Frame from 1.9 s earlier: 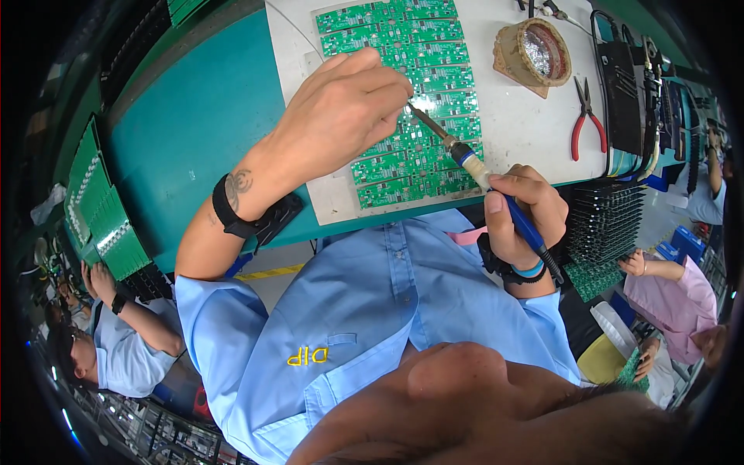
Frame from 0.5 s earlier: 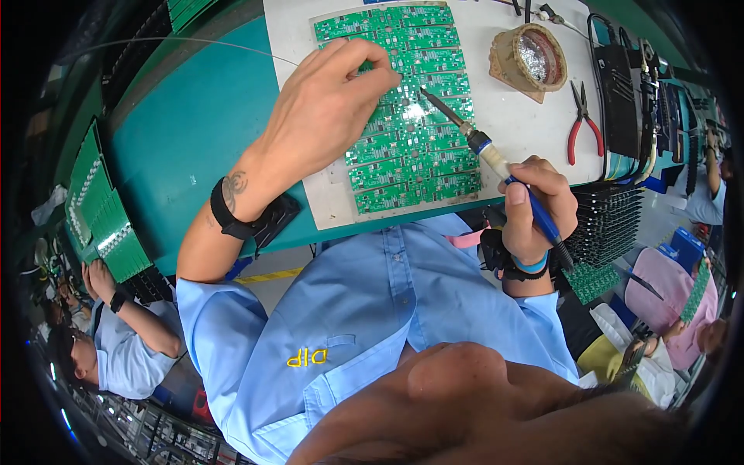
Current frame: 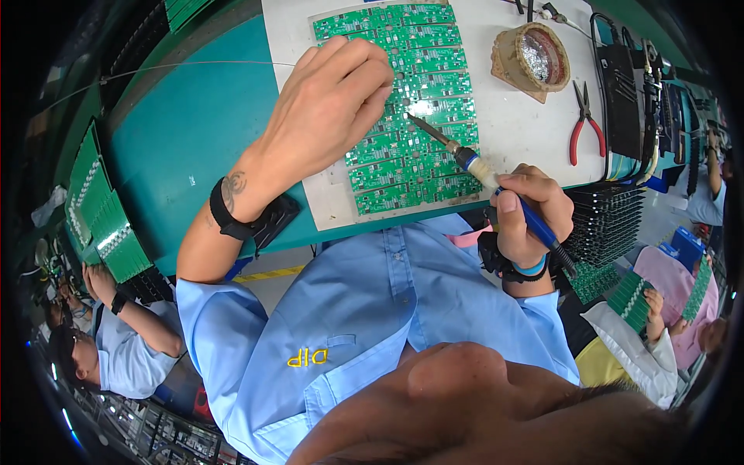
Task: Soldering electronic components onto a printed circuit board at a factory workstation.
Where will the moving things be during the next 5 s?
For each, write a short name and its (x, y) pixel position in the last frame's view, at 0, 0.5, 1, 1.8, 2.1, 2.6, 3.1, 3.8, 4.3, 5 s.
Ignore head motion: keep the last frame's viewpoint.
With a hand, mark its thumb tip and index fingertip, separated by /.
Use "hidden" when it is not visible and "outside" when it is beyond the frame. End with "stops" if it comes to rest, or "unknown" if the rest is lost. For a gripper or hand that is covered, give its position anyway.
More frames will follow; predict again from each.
blue-handled soldering iron: (488, 180) (486, 179) (487, 181) (489, 168) (487, 166) (485, 167) (484, 169) (483, 172) (498, 167) (480, 157)
thin solder wire: (215, 62) (213, 63) (211, 63) (219, 55) (212, 69) (211, 63) (212, 77) (213, 64) (214, 53) (208, 73)
left hand: (384, 90)/(386, 82) (384, 92)/(384, 84) (384, 91)/(384, 84) (382, 107)/(394, 95) stops
right hand: (501, 188)/(505, 178) (497, 190)/(502, 177) (497, 192)/(505, 180) (495, 179)/(505, 168) (491, 179)/(500, 167) (488, 180)/(498, 167) unknown

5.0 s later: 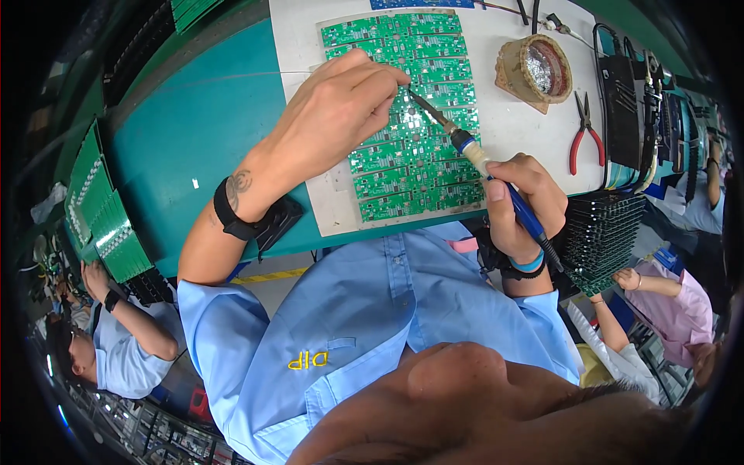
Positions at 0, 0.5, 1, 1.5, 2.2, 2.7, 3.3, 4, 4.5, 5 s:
blue-handled soldering iron: (482, 166) (479, 165) (478, 165) (483, 169) (570, 155) (499, 154) (484, 153) (478, 153) stops
thin solder wire: (215, 76) (214, 74) (213, 81) (211, 79) (213, 67) (214, 57) (220, 74) (212, 83) stops
left hand: (383, 103)/(398, 87) (387, 106)/(390, 94) (388, 105)/(389, 94) (389, 107)/(393, 96) (360, 54)/(351, 48) (388, 74)/(383, 65) (384, 91)/(385, 83) (385, 92)/(386, 83) stops
right hand: (493, 177)/(495, 165) (488, 174)/(490, 165) (488, 175)/(491, 165) (492, 177)/(496, 167) (560, 176)/(568, 152) (513, 176)/(513, 154) (495, 171)/(499, 155) (489, 172)/(493, 157) stops

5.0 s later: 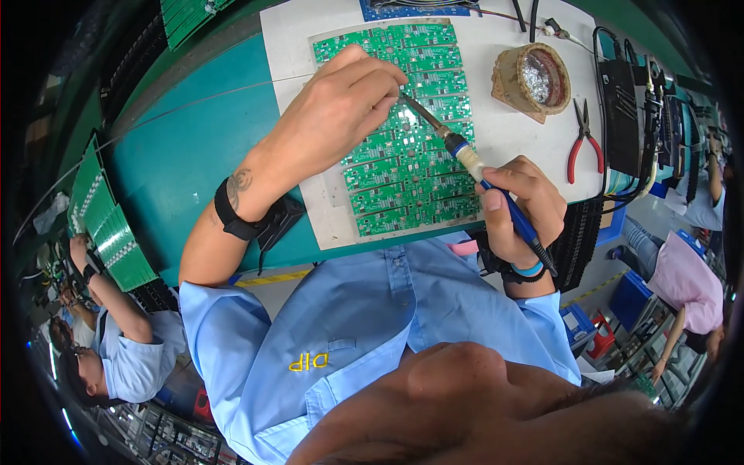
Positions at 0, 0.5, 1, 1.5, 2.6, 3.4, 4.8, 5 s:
blue-handled soldering iron: (475, 169) (496, 181) (561, 166) (501, 164) (505, 162) (478, 159) (474, 159) (482, 161)
thin solder wire: (209, 98) (193, 79) (172, 53) (224, 204) (182, 83) (196, 56) (194, 66) (194, 64)
left hand: (389, 103)/(388, 94) (332, 45)/(328, 38) (338, 56)/(338, 55) (426, 181)/(425, 179) (363, 73)/(357, 71) (366, 95)/(388, 81) (376, 96)/(386, 84) (375, 95)/(387, 83)
right hand: (487, 189)/(491, 174) (506, 200)/(509, 185) (535, 179)/(561, 165) (465, 209)/(494, 177) (515, 193)/(511, 164) (488, 178)/(489, 160) (487, 180)/(489, 159) (493, 181)/(495, 162)

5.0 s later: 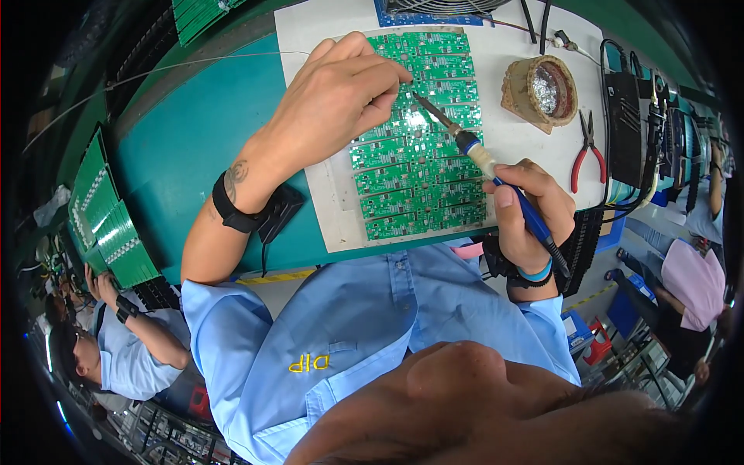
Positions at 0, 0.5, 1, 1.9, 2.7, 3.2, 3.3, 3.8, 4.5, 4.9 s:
blue-handled soldering iron: (488, 166) (565, 168) (511, 189) (517, 216) (495, 178) (489, 174) (489, 174) (488, 174) (485, 179) (486, 181)
thin solder wire: (209, 58) (158, 72) (165, 68) (161, 86) (223, 84) (225, 81) (224, 77) (223, 81) stops
green circuit board panel: (416, 135) (416, 135) (420, 137) (419, 156) stops
left hand: (387, 99)/(399, 88) (343, 32)/(337, 27) (324, 30)/(319, 25) (335, 47)/(328, 42) (390, 107)/(388, 101) (386, 113)/(405, 98) (386, 113)/(408, 97) (386, 113)/(407, 98) (395, 112)/(395, 106) (396, 112)/(398, 106)
right hand: (499, 186)/(501, 167) (547, 197)/(563, 178) (471, 217)/(510, 196) (476, 236)/(518, 223) (505, 199)/(512, 181) (496, 194)/(506, 179) unknown

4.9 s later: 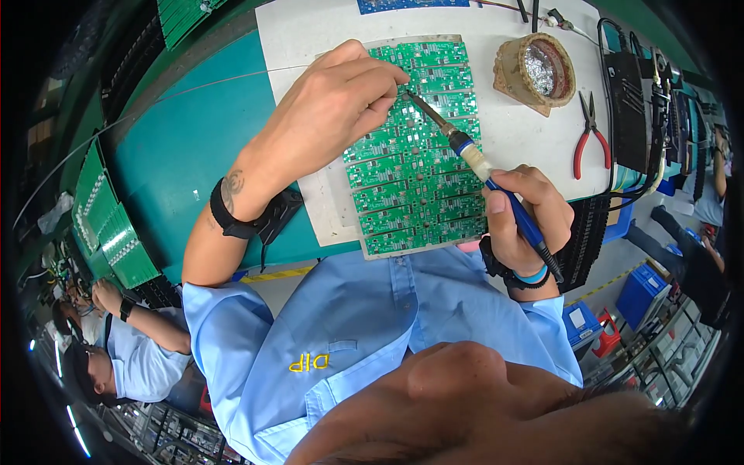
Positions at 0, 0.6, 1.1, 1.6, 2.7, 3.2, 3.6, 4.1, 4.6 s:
blue-handled soldering iron: (481, 169) (494, 154) (481, 149) (476, 148) (479, 149) (483, 151) (555, 160) (538, 148) (485, 135)
thin solder wire: (209, 84) (200, 75) (204, 83) (203, 83) (202, 82) (200, 84) (185, 71) (192, 68) (206, 60)
left hand: (385, 102)/(386, 95) (376, 86)/(375, 76) (372, 93)/(364, 88) (373, 93)/(363, 89) (376, 91)/(381, 77) (376, 92)/(382, 78) (372, 58)/(371, 44) (369, 62)/(364, 52) (376, 82)/(385, 64)
right hand: (488, 189)/(499, 175) (499, 175)/(510, 158) (489, 169)/(497, 152) (484, 171)/(491, 152) (493, 171)/(497, 151) (501, 172)/(503, 152) (557, 195)/(564, 170) (557, 190)/(553, 155) (498, 163)/(500, 143)

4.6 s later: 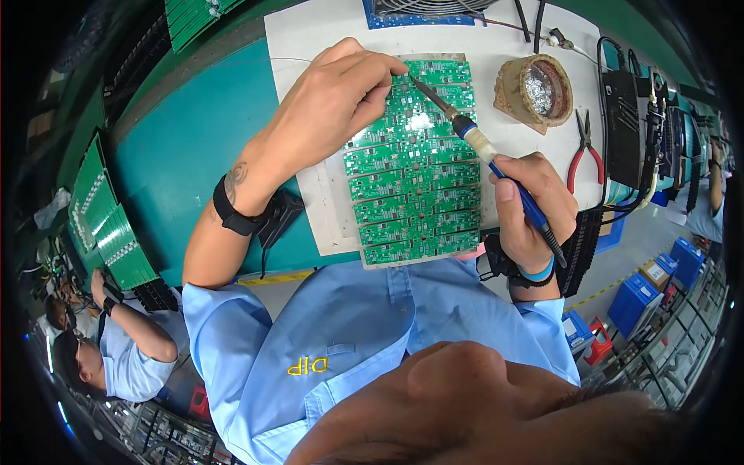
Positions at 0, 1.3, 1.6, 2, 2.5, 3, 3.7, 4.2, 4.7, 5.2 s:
blue-handled soldering iron: (486, 151) (480, 155) (480, 155) (504, 164) (567, 165) (489, 141) (477, 138) (477, 139) (477, 141) (486, 143)
thin solder wire: (215, 64) (219, 61) (219, 77) (213, 71) (215, 64) (220, 92) (275, 61) (239, 72) (221, 81) hidden
left hand: (382, 95)/(392, 78) (386, 91)/(396, 75) (385, 92)/(391, 80) (386, 83)/(388, 74) (360, 43)/(356, 41) (378, 77)/(380, 68) (378, 83)/(381, 70) (383, 81)/(382, 71) (384, 80)/(385, 71) unknown
right hand: (496, 178)/(500, 160) (493, 181)/(494, 162) (492, 182)/(496, 162) (521, 196)/(522, 169) (559, 207)/(566, 174) (509, 172)/(502, 142) (495, 170)/(492, 141) unknown

